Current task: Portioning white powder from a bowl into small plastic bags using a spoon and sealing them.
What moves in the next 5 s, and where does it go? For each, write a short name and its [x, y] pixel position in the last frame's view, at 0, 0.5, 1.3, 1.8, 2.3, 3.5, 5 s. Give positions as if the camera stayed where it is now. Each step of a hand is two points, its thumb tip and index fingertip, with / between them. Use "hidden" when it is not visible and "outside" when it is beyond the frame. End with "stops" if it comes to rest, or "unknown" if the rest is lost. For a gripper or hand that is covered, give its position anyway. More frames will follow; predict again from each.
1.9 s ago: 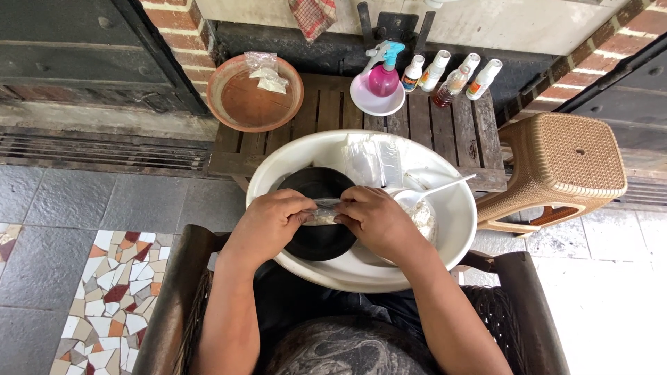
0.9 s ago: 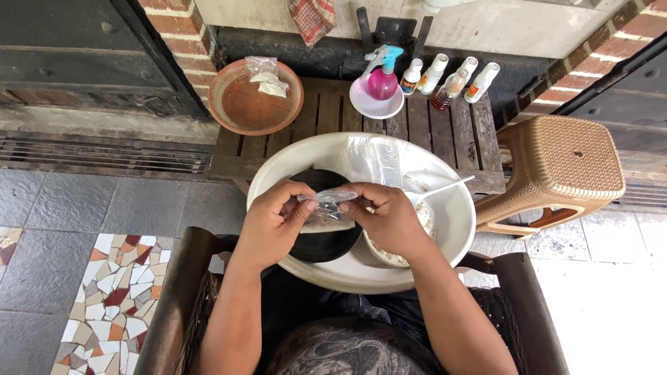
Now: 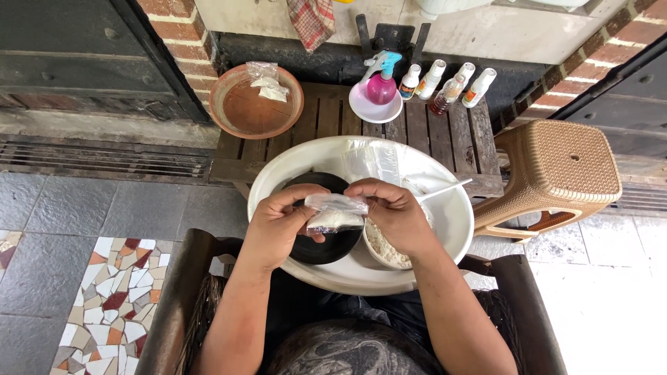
small plastic bag filled with white powder: [336, 213] [336, 202] [337, 200] [339, 199] [337, 203] [280, 81] [277, 105]
left hand: [316, 202]/[323, 195] [325, 216]/[327, 192] [326, 216]/[319, 194] [332, 219]/[325, 194] [326, 209]/[320, 197] [273, 74]/[272, 71] [259, 83]/[262, 86]
right hand: [354, 199]/[348, 194] [359, 208]/[346, 183] [354, 198]/[351, 190] [346, 206]/[346, 188] [348, 205]/[347, 200] [395, 205]/[395, 178] [403, 230]/[406, 220]

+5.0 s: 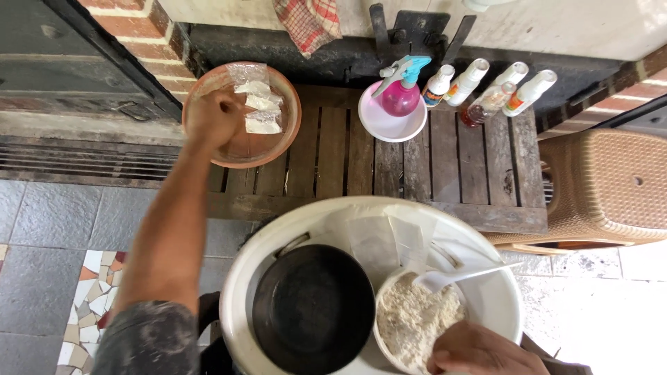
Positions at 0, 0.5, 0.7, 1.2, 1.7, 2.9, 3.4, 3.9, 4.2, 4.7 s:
stack of empty clear plastic bags: [386, 240] [386, 240] [386, 240] [386, 240] [379, 239] [436, 320] [446, 294] [436, 303] [450, 312] [409, 289]
left hand: [236, 104]/[241, 106] [255, 232]/[228, 205] [254, 263]/[241, 261] [263, 263]/[250, 260] [352, 263]/[348, 237] [402, 337]/[421, 308] [430, 324]/[419, 235] [406, 271]/[403, 259] [399, 276]/[403, 279] [385, 279]/[371, 279]
right hand: outside/[431, 358] outside outside [403, 261]/[422, 221] [406, 231]/[414, 209] [443, 306]/[439, 319] [442, 285]/[450, 277] [422, 303]/[432, 297] [445, 309]/[456, 289] [433, 283]/[455, 231]

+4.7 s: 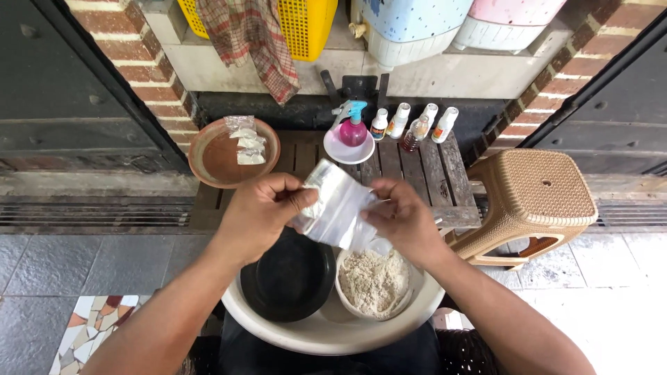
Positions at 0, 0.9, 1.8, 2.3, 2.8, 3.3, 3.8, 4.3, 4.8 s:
stack of empty clear plastic bags: [339, 208] [354, 238] [349, 245] [352, 259] [337, 255] [335, 250] [349, 241] [365, 203] [270, 236]
single empty clear plastic bag: hidden hidden hidden hidden hidden [321, 197] [271, 168] [254, 164] [295, 208]
left hand: [318, 192]/[312, 198] [334, 207]/[333, 221] [342, 233]/[330, 224] [333, 225]/[321, 230] [315, 207]/[322, 212] [296, 187]/[303, 195] [246, 157]/[251, 156] [220, 152]/[223, 150] [290, 207]/[289, 202]
right hand: [362, 218]/[375, 186] [360, 226]/[364, 226] [359, 238]/[365, 214] [365, 233]/[368, 229] [379, 250]/[372, 256] [377, 256]/[371, 256] [403, 238]/[388, 247] [413, 186]/[411, 189] [332, 219]/[321, 243]

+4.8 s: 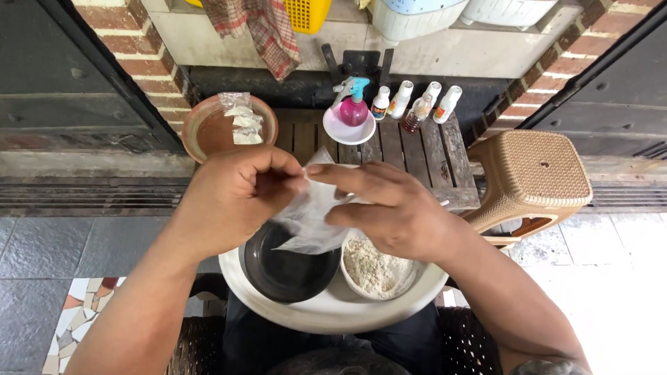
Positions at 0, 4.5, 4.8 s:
stack of empty clear plastic bags: [316, 217] [353, 195] [353, 195]
single empty clear plastic bag: [310, 187] [165, 141] [238, 142]
left hand: [304, 187]/[303, 182] [76, 126]/[80, 131] [179, 152]/[195, 145]
right hand: [349, 200]/[338, 224] [373, 206]/[353, 169] [356, 185]/[347, 151]

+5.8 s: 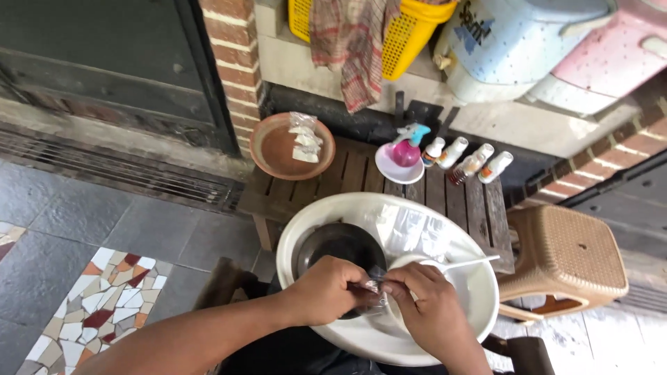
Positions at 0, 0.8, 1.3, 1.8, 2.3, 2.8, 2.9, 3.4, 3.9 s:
left hand: [379, 302]/[368, 305] [376, 302]/[368, 307] [372, 290]/[373, 288] [371, 284]/[370, 283] [374, 295]/[376, 271] [371, 293]/[370, 289] [372, 287]/[373, 285] [369, 273]/[369, 278] [364, 270]/[365, 275]
right hand: [388, 286]/[386, 285] [378, 295]/[378, 275] [376, 301]/[378, 272] [387, 284]/[386, 286] [396, 281]/[399, 294] [399, 280]/[395, 288] [403, 278]/[397, 285] [390, 274]/[387, 274] [387, 272]/[395, 288]

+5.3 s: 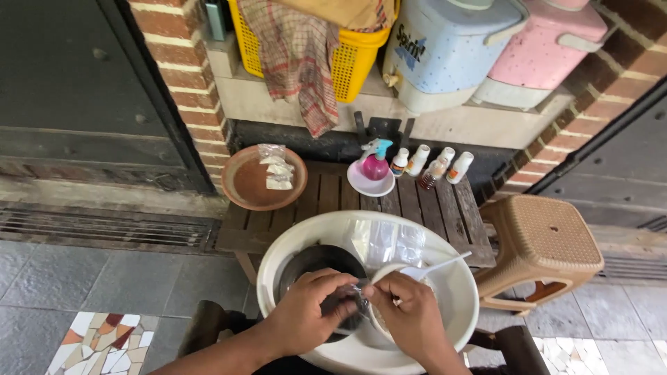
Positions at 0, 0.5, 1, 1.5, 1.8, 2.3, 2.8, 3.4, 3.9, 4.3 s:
single empty clear plastic bag: [354, 300] [358, 299] [361, 311] [366, 317] [366, 318] [353, 285] [356, 282] [360, 301] [365, 300] [366, 299]
left hand: [354, 307]/[358, 281] [357, 306]/[334, 313] [353, 305]/[350, 308] [365, 311]/[354, 310] [365, 313]/[353, 315] [375, 323]/[352, 322] [361, 304]/[345, 315] [364, 314]/[347, 322] [369, 318]/[361, 317] [355, 305]/[348, 312]
right hand: [366, 288]/[382, 305] [374, 305]/[371, 302] [362, 317]/[382, 323] [370, 310]/[376, 316] [369, 313]/[370, 314] [371, 311]/[368, 295] [363, 310]/[361, 298] [374, 311]/[372, 314] stops

